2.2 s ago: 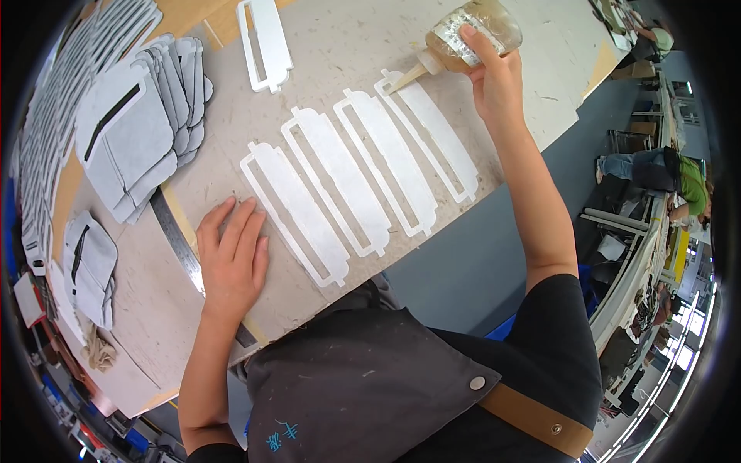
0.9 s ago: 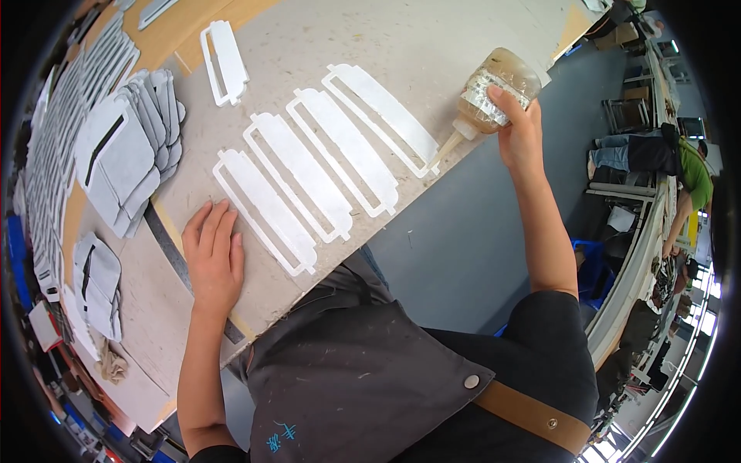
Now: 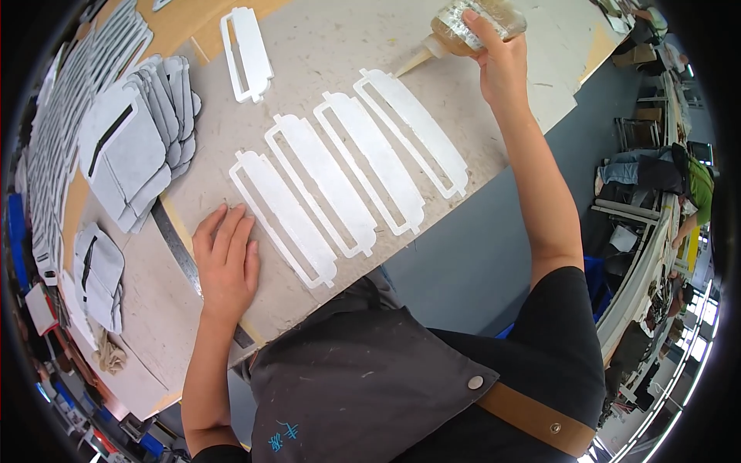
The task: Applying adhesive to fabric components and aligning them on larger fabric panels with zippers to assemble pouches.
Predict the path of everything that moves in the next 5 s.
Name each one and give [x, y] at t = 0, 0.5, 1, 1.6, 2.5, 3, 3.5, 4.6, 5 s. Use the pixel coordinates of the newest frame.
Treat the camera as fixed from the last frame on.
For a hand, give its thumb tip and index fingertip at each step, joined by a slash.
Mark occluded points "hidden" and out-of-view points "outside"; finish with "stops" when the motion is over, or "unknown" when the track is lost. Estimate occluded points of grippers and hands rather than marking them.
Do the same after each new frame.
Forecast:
amber glue squeeze bottle: [472, 25] [512, 68] [528, 98] [512, 87] [479, 69] stops
grey fabric panel with black zipper slot: [98, 273] [98, 273] [98, 273] [98, 273] [118, 291] [226, 287] [232, 291] [229, 293] [241, 289]
right hand: [467, 16]/outside [505, 59]/[502, 47] [524, 87]/[519, 72] [413, 63]/[432, 42] [202, 233]/[204, 245] [243, 223]/[255, 234] [248, 228]/[277, 240] [262, 227]/[272, 218] [258, 303]/[230, 259]

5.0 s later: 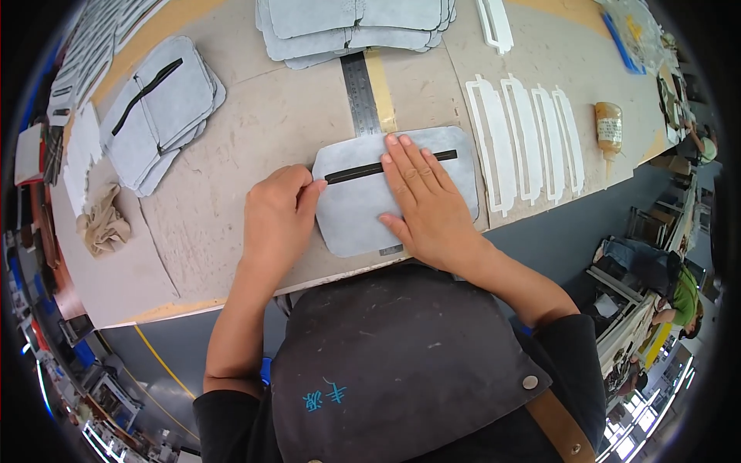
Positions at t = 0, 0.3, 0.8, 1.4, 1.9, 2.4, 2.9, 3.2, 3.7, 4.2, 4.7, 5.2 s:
white slotted reinforcement strip: [493, 145] [493, 145] [493, 145] [493, 145] [493, 145] [493, 145] [493, 145] [493, 145] [493, 145] [493, 145] [506, 131] [408, 164]
left hand: [317, 181]/[301, 191] [309, 184]/[293, 193] [310, 175]/[292, 185] [390, 224]/[380, 150] [406, 234]/[392, 152] [394, 234]/[385, 151] [392, 234]/[383, 153] [393, 233]/[382, 155] [378, 220]/[374, 142] [487, 220]/[503, 193] [491, 175]/[493, 173] [334, 179]/[328, 179]
right hand: [383, 217]/[387, 157] [384, 221]/[386, 163] [389, 216]/[382, 166] [394, 208]/[387, 163] [400, 201]/[402, 153] [449, 174]/[438, 138] [451, 170]/[441, 130] [391, 210]/[391, 152] [440, 215]/[445, 167] [525, 215]/[501, 201] [509, 212]/[500, 193] [475, 150]/[470, 140]

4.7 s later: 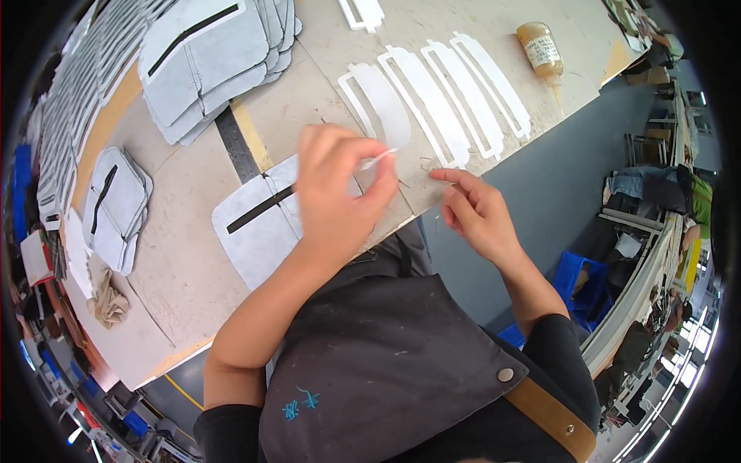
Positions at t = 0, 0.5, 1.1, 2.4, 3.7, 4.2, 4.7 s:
white slotted reinforcement strip: [381, 112] [284, 191] [292, 186] stops
left hand: [388, 165]/[381, 164] [218, 231]/[215, 233] [229, 218]/[229, 223] [236, 217]/[230, 224] [231, 221]/[226, 229] stops
right hand: [444, 192]/[432, 175] [356, 147]/[354, 138] [345, 152]/[354, 152] [348, 147]/[360, 151] [352, 153]/[363, 151] [351, 154]/[362, 152] [374, 152]/[379, 145]

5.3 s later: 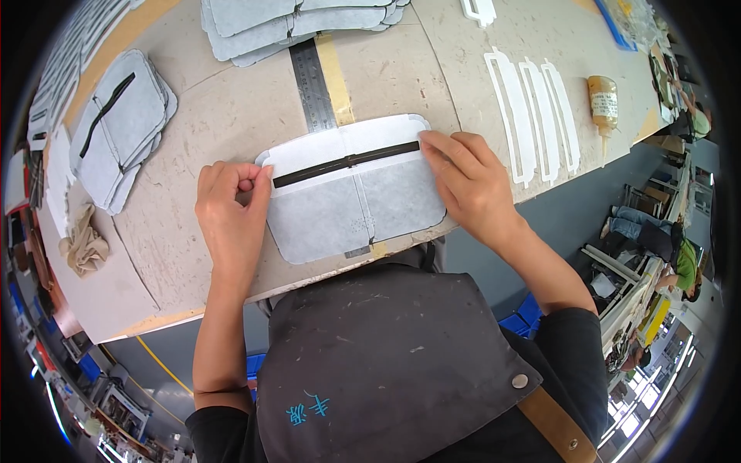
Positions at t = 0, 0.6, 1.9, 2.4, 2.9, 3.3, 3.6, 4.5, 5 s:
left hand: [266, 172]/[257, 179] [273, 211]/[277, 195] [271, 222]/[277, 195] [268, 223]/[273, 196] [254, 231]/[263, 203] [251, 236]/[258, 209] [316, 205]/[317, 182] [293, 194]/[290, 182] [288, 195]/[287, 188]
right hand: [442, 171]/[431, 148] [448, 177]/[438, 149] [447, 172]/[434, 145] [445, 173]/[430, 143] [436, 174]/[428, 150] [438, 173]/[429, 150] [428, 170]/[432, 143] [416, 178]/[404, 156] [388, 194]/[362, 169]

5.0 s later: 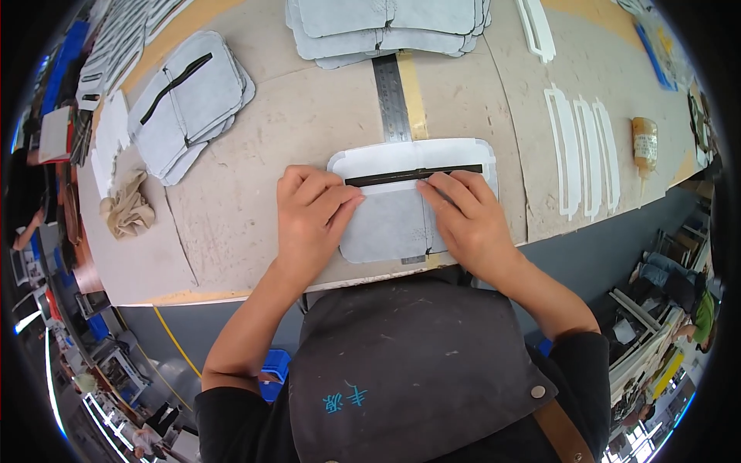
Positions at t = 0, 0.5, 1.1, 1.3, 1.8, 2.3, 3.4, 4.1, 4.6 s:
left hand: [350, 201]/[352, 193] [369, 233]/[369, 204] [361, 233]/[363, 200] [342, 230]/[339, 199] [409, 173]/[414, 144] [421, 173]/[420, 161] [439, 142]/[423, 140] [436, 144]/[422, 142] [422, 148]/[407, 144]
right hand: [444, 213]/[425, 187] [463, 221]/[445, 192] [487, 229]/[480, 193] [477, 226]/[483, 175] [449, 181]/[444, 133] [440, 181]/[433, 154] [465, 199]/[461, 178] [467, 202]/[456, 173] [466, 203]/[449, 176]

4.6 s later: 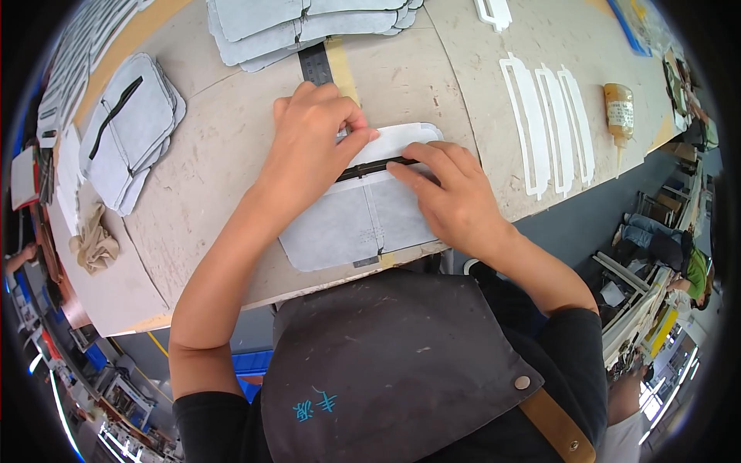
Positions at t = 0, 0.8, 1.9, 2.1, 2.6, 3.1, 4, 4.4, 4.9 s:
grey fabric panel with black zipper slot: [362, 196] [362, 196] [362, 196] [362, 196] [362, 196] [362, 196] [362, 196] [368, 207] [370, 209]
left hand: [368, 135]/[351, 133] [371, 133]/[354, 132] [305, 167]/[300, 159] [281, 179]/[277, 171] [359, 222]/[354, 153] [290, 256]/[287, 198] [387, 136]/[389, 114] [384, 146]/[376, 147] unknown
right hand: [423, 189]/[402, 162] [413, 195]/[386, 167] [403, 187]/[369, 160] [406, 182]/[372, 155] [399, 187]/[368, 153] [439, 207]/[428, 150] [457, 170]/[457, 126] [435, 164]/[429, 138] [435, 173]/[429, 146]

